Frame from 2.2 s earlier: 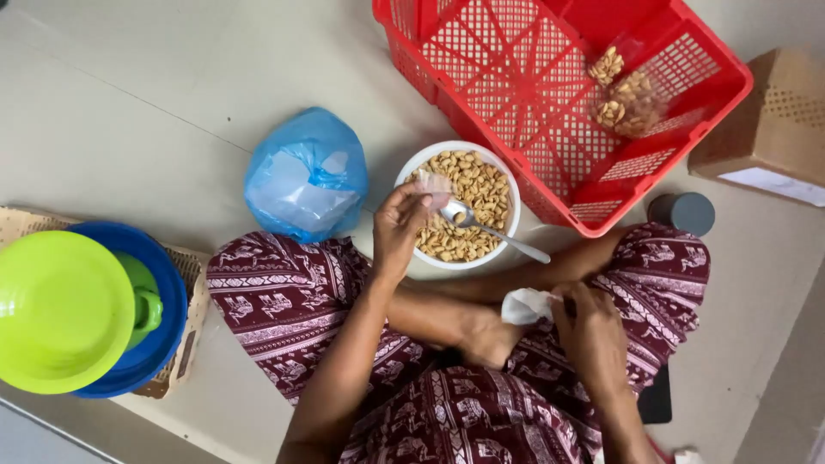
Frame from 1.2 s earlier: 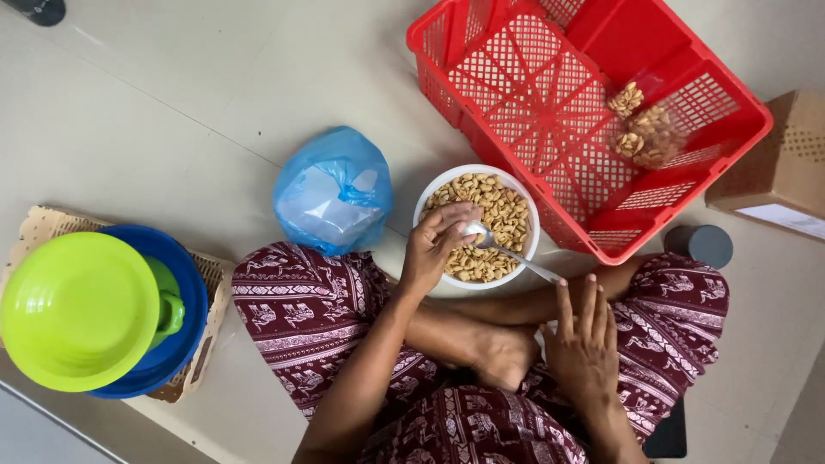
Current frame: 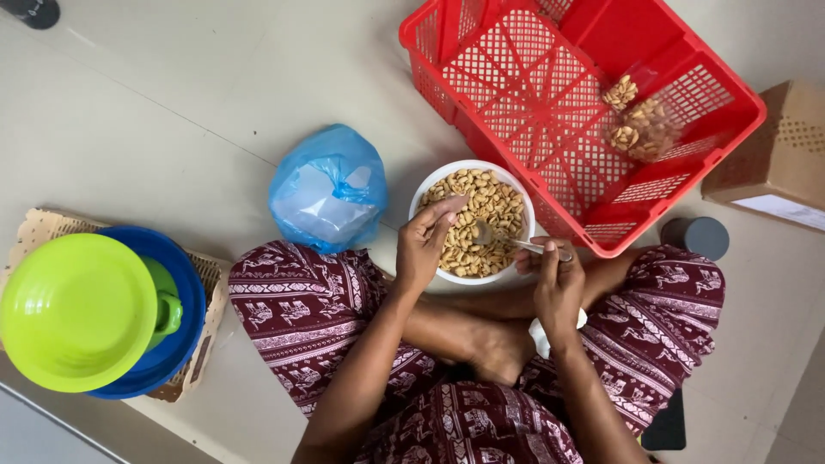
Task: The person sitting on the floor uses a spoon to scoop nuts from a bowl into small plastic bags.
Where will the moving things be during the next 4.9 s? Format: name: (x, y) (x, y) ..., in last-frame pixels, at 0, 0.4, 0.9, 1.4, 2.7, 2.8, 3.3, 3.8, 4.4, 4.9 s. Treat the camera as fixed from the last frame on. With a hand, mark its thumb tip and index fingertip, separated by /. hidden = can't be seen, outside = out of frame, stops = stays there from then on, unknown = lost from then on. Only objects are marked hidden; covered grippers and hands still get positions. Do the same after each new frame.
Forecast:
metal spoon: (518, 244) (523, 247) (572, 246) (567, 248) (567, 245) (564, 246) (565, 246) (564, 245) (555, 253) (549, 253)
small clear plastic bag: (451, 206) (455, 211) (467, 215) (470, 217) (471, 207) (471, 208) (457, 204) stops
left hand: (452, 212)/(461, 198) (459, 216)/(468, 203) (460, 221)/(469, 207) (468, 226)/(479, 214) (482, 240)/(490, 210) (477, 236)/(491, 209) (465, 221)/(469, 213) (469, 222)/(470, 218) (466, 220)/(468, 213) (461, 219)/(468, 214)
right hand: (555, 244)/(535, 243) (563, 245)/(544, 243) (638, 247)/(609, 242) (625, 243)/(593, 243) (626, 243)/(595, 240) (623, 246)/(593, 243) (626, 247)/(594, 244) (620, 246)/(590, 243) (612, 251)/(582, 251) (606, 252)/(578, 252)

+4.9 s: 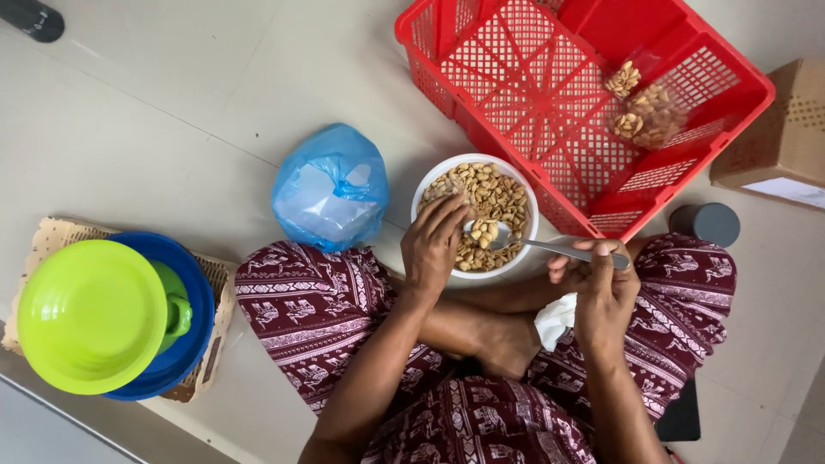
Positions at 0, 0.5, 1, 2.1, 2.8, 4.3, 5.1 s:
metal spoon: (547, 246) (544, 242) (547, 233) (579, 229) (542, 229) (547, 212) (547, 232)
small clear plastic bag: (451, 196) (460, 205) (475, 221) (480, 221) (455, 226) (473, 222) (479, 231)
left hand: (461, 215)/(467, 210) (462, 222)/(473, 205) (465, 235)/(489, 218) (482, 242)/(480, 214) (436, 201)/(452, 210) (470, 232)/(474, 200) (488, 248)/(493, 220)
right hand: (607, 244)/(579, 244) (598, 245)/(573, 243) (592, 233)/(571, 229) (642, 245)/(613, 233) (593, 225)/(569, 226) (592, 210)/(573, 208) (596, 229)/(575, 231)

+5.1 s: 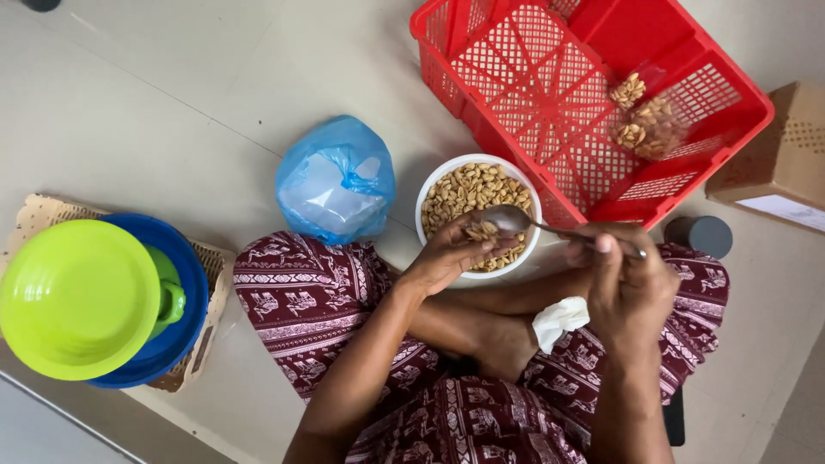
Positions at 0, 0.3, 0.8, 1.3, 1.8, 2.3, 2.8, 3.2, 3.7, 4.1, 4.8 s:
metal spoon: (557, 232) (587, 225) (546, 223) (544, 227) (558, 237) (599, 236) (597, 229) (530, 263) (521, 257) (544, 229) (544, 229)
small clear plastic bag: (485, 229) (474, 221) (475, 214) (474, 208) (471, 219) (479, 215) (473, 214) (464, 210) (474, 222) (490, 241) (488, 239)
left hand: (493, 247)/(499, 219) (480, 230)/(486, 209) (473, 218)/(479, 202) (465, 217)/(473, 192) (460, 214)/(468, 191) (469, 222)/(473, 200) (468, 224)/(468, 202) (464, 228)/(453, 189) (483, 234)/(483, 206) (496, 250)/(496, 230) (483, 236)/(486, 235)
right hand: (607, 231)/(584, 232) (648, 218)/(623, 225) (597, 217)/(572, 219) (588, 219)/(569, 223) (611, 229)/(582, 229) (653, 229)/(620, 224) (668, 230)/(634, 223) (541, 283)/(530, 266) (525, 271)/(528, 246) (493, 247)/(498, 236) (494, 240)/(498, 233)

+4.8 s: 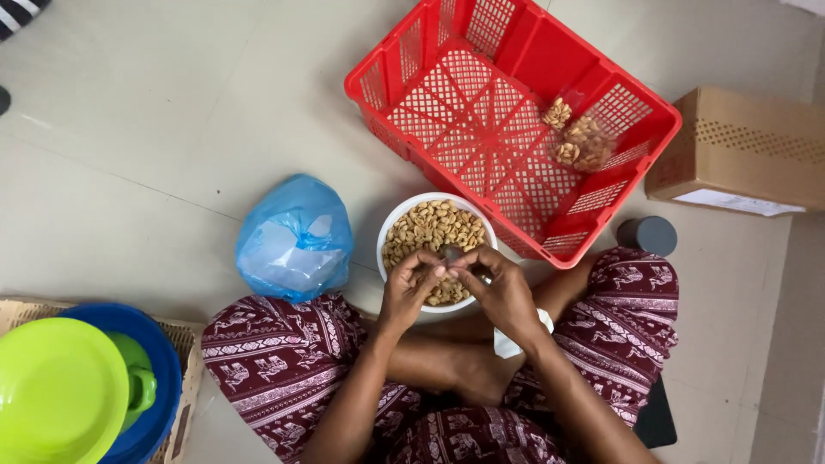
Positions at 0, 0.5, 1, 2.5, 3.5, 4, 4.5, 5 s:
metal spoon: (454, 253) (454, 253) (454, 253) (454, 253) (454, 253) (454, 253) (454, 253) (467, 284)
small clear plastic bag: (446, 271) (545, 148) (561, 117) stops
small clear plastic bag: hidden hidden hidden hidden (385, 290) (426, 275) (417, 283) (416, 273)
left hand: (441, 269)/(444, 267) (376, 247)/(376, 230) (369, 243)/(371, 231) (302, 261)/(311, 238) (377, 293)/(374, 281) (429, 279)/(431, 266) (429, 278)/(415, 282) (427, 273)/(418, 274)
right hand: (449, 273)/(452, 265) (557, 142)/(559, 140) (571, 114)/(571, 115) (544, 290)/(528, 282) (539, 280)/(528, 283) (535, 282)/(525, 283) (508, 285)/(500, 285) (501, 305)/(503, 277)

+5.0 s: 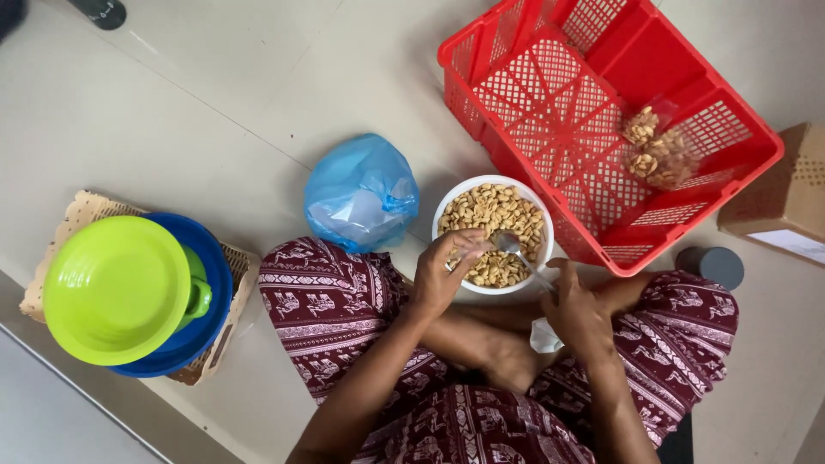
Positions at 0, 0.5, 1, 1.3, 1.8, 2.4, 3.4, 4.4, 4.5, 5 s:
metal spoon: (527, 264) (546, 254) (534, 247) (533, 250) (572, 256) (583, 257) (564, 260) (563, 217) (566, 212) (560, 225)
small clear plastic bag: (472, 247) (472, 242) (473, 246) (470, 240) (473, 242) (480, 243) (484, 249) (499, 244) (497, 243) (492, 242)
left hand: (482, 250)/(473, 249) (479, 242)/(480, 242) (482, 249)/(477, 248) (481, 244)/(470, 246) (484, 244)/(473, 242) (486, 244)/(489, 243) (482, 243)/(486, 234) (496, 259)/(498, 230) (490, 256)/(490, 227) (490, 251)/(490, 228)
right hand: (542, 300)/(549, 274) (568, 265)/(573, 262) (575, 258)/(553, 250) (573, 258)/(552, 248) (629, 268)/(602, 257) (647, 263)/(615, 257) (619, 261)/(591, 259) (598, 212)/(601, 209) (607, 211)/(608, 215) (594, 226)/(596, 221)

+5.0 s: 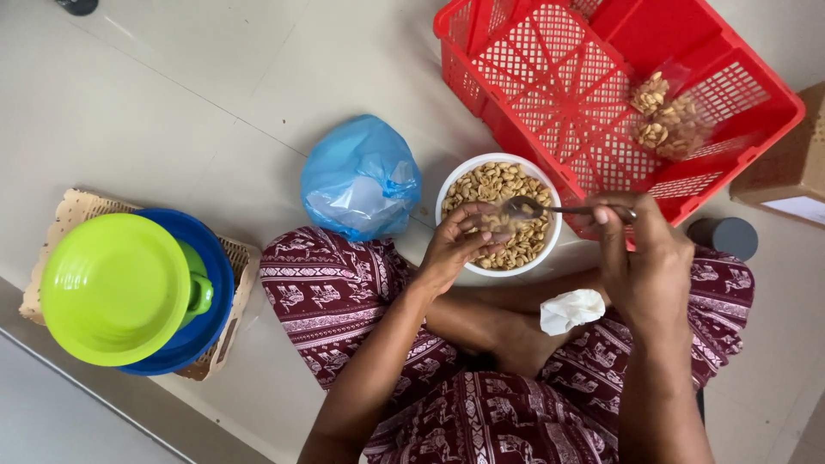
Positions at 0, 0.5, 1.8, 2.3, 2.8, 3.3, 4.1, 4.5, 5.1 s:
metal spoon: (567, 210) (565, 220) (526, 235) (538, 239) stops
small clear plastic bag: (495, 227) (491, 234) (433, 189) (432, 189) (431, 191) (433, 194) (431, 191) (445, 200) (439, 217)
left hand: (492, 237)/(492, 212) (495, 238)/(496, 218) (436, 201)/(426, 174) (435, 200)/(425, 172) (432, 204)/(424, 175) (434, 206)/(425, 177) (436, 204)/(427, 176) (450, 209)/(443, 183) (441, 227)/(434, 201)
right hand: (603, 208)/(605, 203) (601, 221)/(604, 214) (543, 258)/(540, 249) (435, 271)/(432, 266) (424, 272)/(425, 265) (400, 267)/(406, 258) (500, 223)/(497, 217) (543, 230)/(550, 211) (581, 213)/(586, 185)

